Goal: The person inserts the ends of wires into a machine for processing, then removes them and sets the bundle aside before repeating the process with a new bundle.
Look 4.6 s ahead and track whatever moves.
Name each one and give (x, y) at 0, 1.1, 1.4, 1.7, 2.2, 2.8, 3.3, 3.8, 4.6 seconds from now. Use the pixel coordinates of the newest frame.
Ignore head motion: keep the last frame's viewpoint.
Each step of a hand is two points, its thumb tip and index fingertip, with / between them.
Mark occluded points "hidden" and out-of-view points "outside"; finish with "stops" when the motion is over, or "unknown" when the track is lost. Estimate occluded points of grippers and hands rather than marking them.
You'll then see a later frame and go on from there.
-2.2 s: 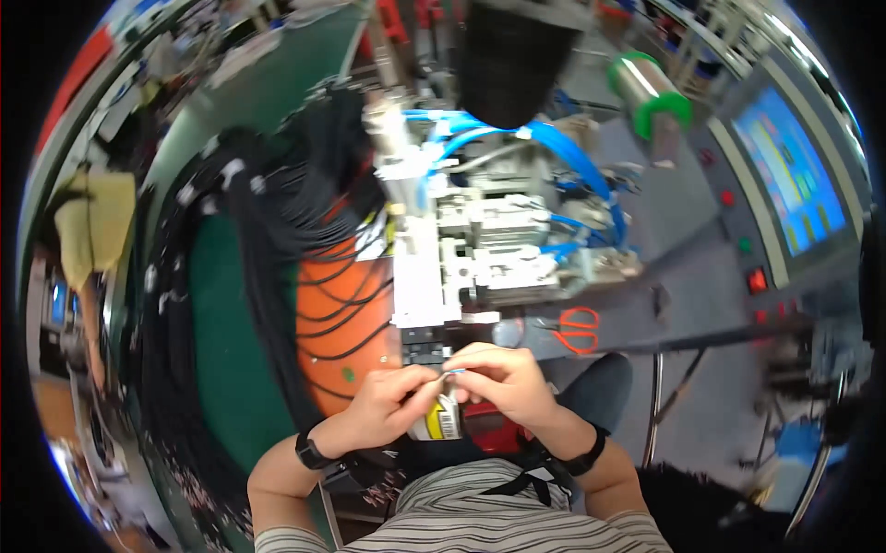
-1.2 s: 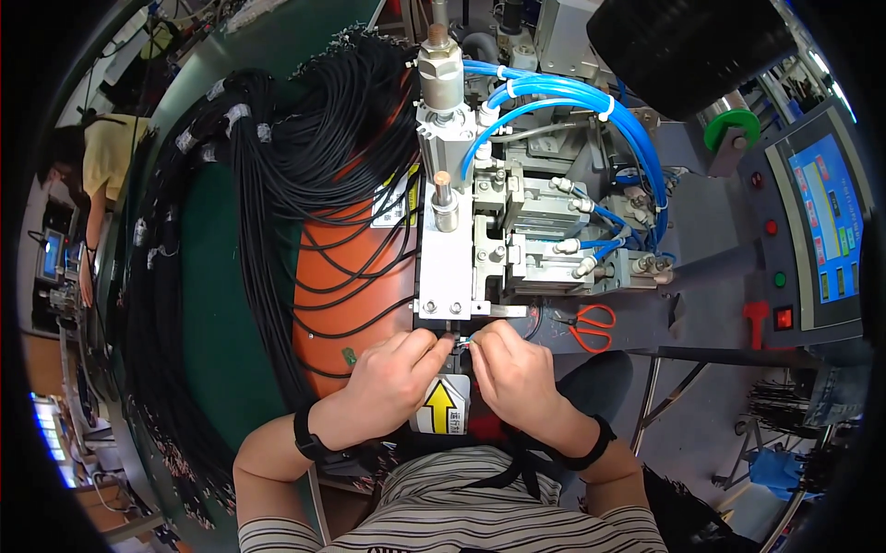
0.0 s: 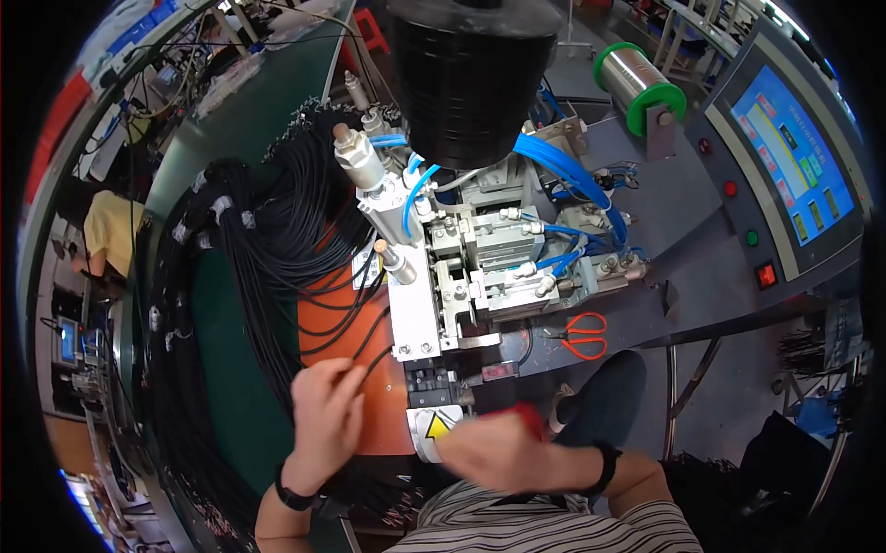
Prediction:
bundle of black cables: (266, 339) (339, 401) (349, 389) (322, 382) (330, 371) (333, 367) (338, 371) (341, 364) (331, 369)
left hand: (351, 401)/(353, 366) (326, 451)/(307, 415) (329, 439)/(311, 408) (403, 441)/(420, 414) (435, 428)/(448, 395) (447, 416)/(451, 385) (451, 417)/(447, 393) (448, 433)/(453, 407) (434, 414)/(448, 375)
right hand: (439, 459)/(440, 441) (384, 475)/(378, 467) (440, 452)/(415, 459) (499, 456)/(473, 439) (468, 396)/(457, 375) (473, 387)/(461, 384) (473, 391)/(464, 375) (472, 400)/(459, 397) (469, 380)/(471, 376)

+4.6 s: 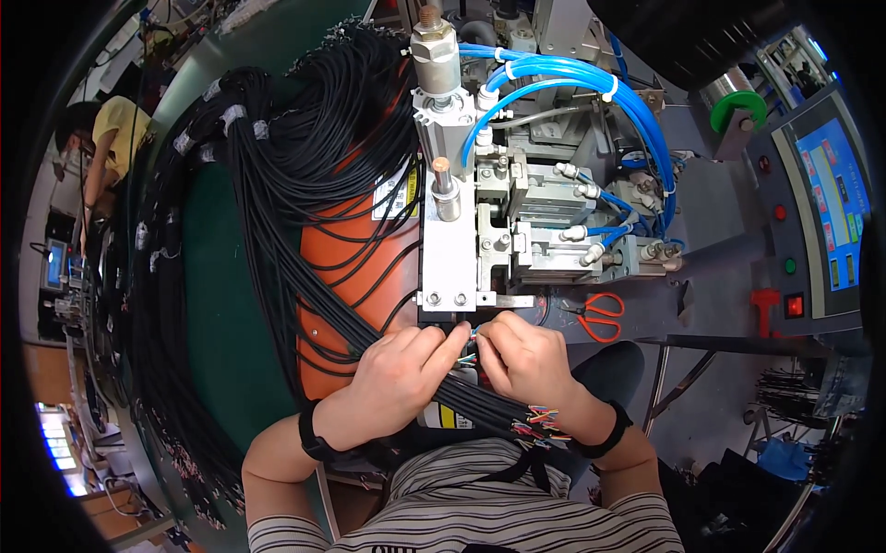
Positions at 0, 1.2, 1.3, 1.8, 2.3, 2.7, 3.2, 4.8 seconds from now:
bundle of black cables: (332, 312) (334, 308) (334, 308) (295, 286) (310, 301) (292, 280) (297, 276) (330, 309)
left hand: (438, 375)/(462, 335) (443, 370)/(469, 337) (444, 369)/(467, 336) (384, 353)/(403, 317) (404, 385)/(428, 350) (406, 335)/(406, 313) (387, 361)/(394, 336) (456, 379)/(454, 358)
right hand: (481, 343)/(484, 339) (478, 336)/(480, 325) (480, 333)/(482, 326) (479, 335)/(486, 331) (449, 382)/(448, 362) (558, 348)/(564, 328) (696, 345)/(713, 326) (480, 357)/(468, 346)

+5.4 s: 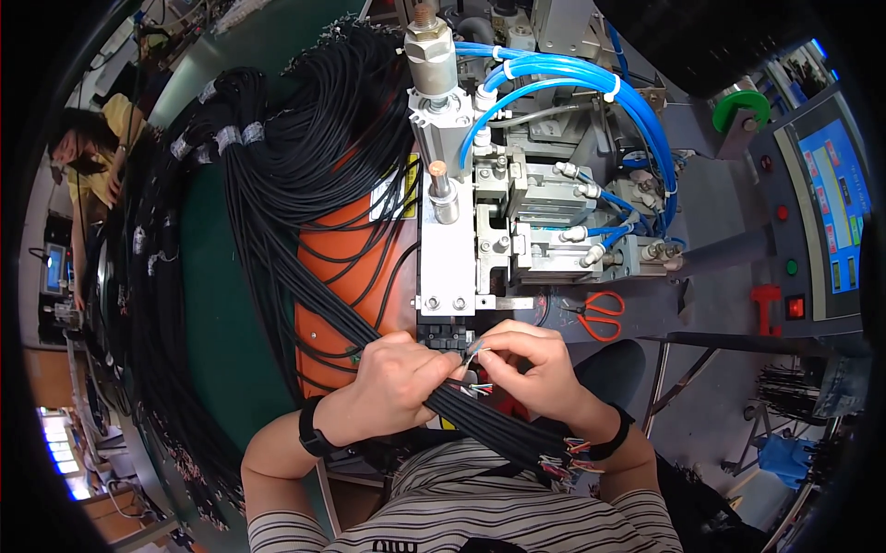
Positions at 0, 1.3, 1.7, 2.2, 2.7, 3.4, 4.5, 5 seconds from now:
bundle of black cables: (332, 311) (330, 315) (330, 313) (300, 308) (320, 309) (332, 307) (338, 301) (337, 300)
left hand: (458, 382)/(457, 366) (437, 374)/(471, 338) (442, 369)/(470, 336) (396, 367)/(414, 332) (449, 367)/(448, 355) (462, 366)/(461, 358) (455, 382)/(449, 376) (452, 382)/(444, 376)
right hand: (482, 352)/(478, 346) (482, 346)/(484, 338) (484, 337)/(485, 328) (482, 343)/(489, 336) (476, 346)/(473, 344) (468, 351)/(470, 330) (485, 364)/(468, 359) (480, 366)/(465, 359)

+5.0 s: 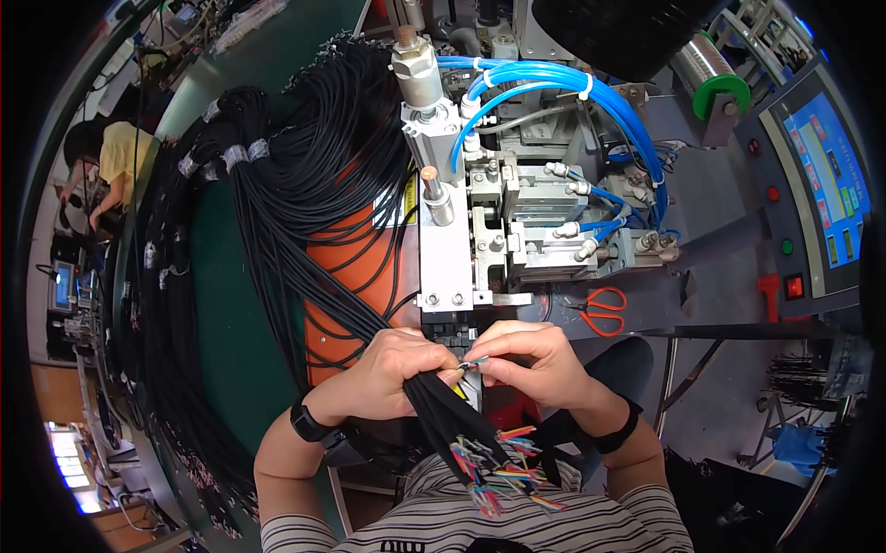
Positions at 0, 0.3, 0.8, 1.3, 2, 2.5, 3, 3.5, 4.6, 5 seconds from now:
bundle of black cables: (343, 306) (338, 310) (336, 319) (336, 315) (303, 315) (307, 332) (325, 330) (327, 329) (331, 333) (334, 332)
left hand: (456, 379)/(448, 375) (460, 383)/(460, 375) (445, 375)/(465, 337) (451, 369)/(473, 336) (410, 411)/(435, 385) (428, 406)/(446, 364) (461, 392)/(465, 358) (460, 391)/(465, 356) (464, 403)/(459, 383) (458, 406)/(463, 385)
right hand: (482, 364)/(467, 357) (482, 358)/(478, 355) (484, 340)/(488, 337) (483, 337)/(488, 332) (474, 356)/(471, 348) (481, 369)/(468, 351) (491, 360)/(481, 345) (476, 363)/(466, 346) (484, 373)/(467, 367) (479, 377)/(467, 363)

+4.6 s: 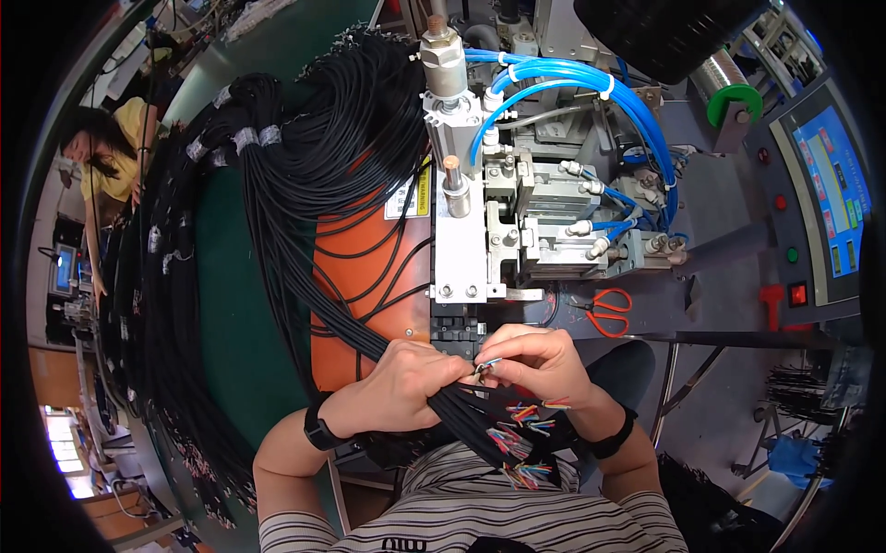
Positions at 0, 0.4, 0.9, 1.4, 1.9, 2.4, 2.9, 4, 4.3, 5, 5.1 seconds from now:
bundle of black cables: (339, 321) (342, 320) (332, 325) (332, 322) (333, 321) (333, 322) (329, 318) (307, 324) (313, 327) stops
left hand: (471, 396)/(467, 376) (464, 399)/(470, 378) (453, 368)/(477, 335) (457, 374)/(484, 336) (457, 373)/(478, 331) (455, 369)/(478, 330) (456, 362)/(475, 327) (444, 393)/(461, 352) (452, 385)/(465, 352) (454, 383)/(471, 352) (450, 378)/(464, 348)
right hand: (492, 367)/(476, 360) (486, 371)/(475, 356) (492, 337)/(499, 336) (494, 338)/(495, 333) (491, 336)/(496, 334) (491, 334)/(497, 335) (492, 329)/(495, 325) (483, 353)/(471, 341) (507, 335)/(481, 340) (479, 353)/(474, 332) (483, 353)/(479, 333)

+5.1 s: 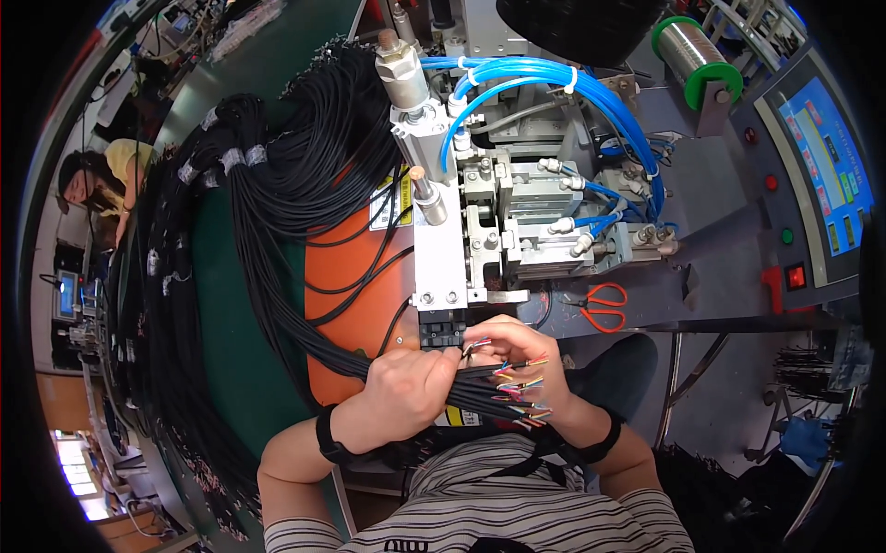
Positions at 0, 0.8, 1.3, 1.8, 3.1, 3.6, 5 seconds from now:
bundle of black cables: (307, 337) (307, 332) (305, 335) (308, 336) (311, 341) (306, 340) (291, 344)
left hand: (444, 382)/(455, 352) (449, 376)/(459, 354) (456, 378)/(455, 355) (460, 382)/(454, 361) (450, 387)/(449, 369) (442, 379)/(457, 345) (405, 366)/(428, 330)
right hand: (473, 357)/(467, 336) (480, 346)/(477, 334) (478, 348)/(477, 332) (477, 348)/(472, 335) (482, 348)/(483, 338) (483, 342)/(487, 336) (485, 335)/(485, 326)

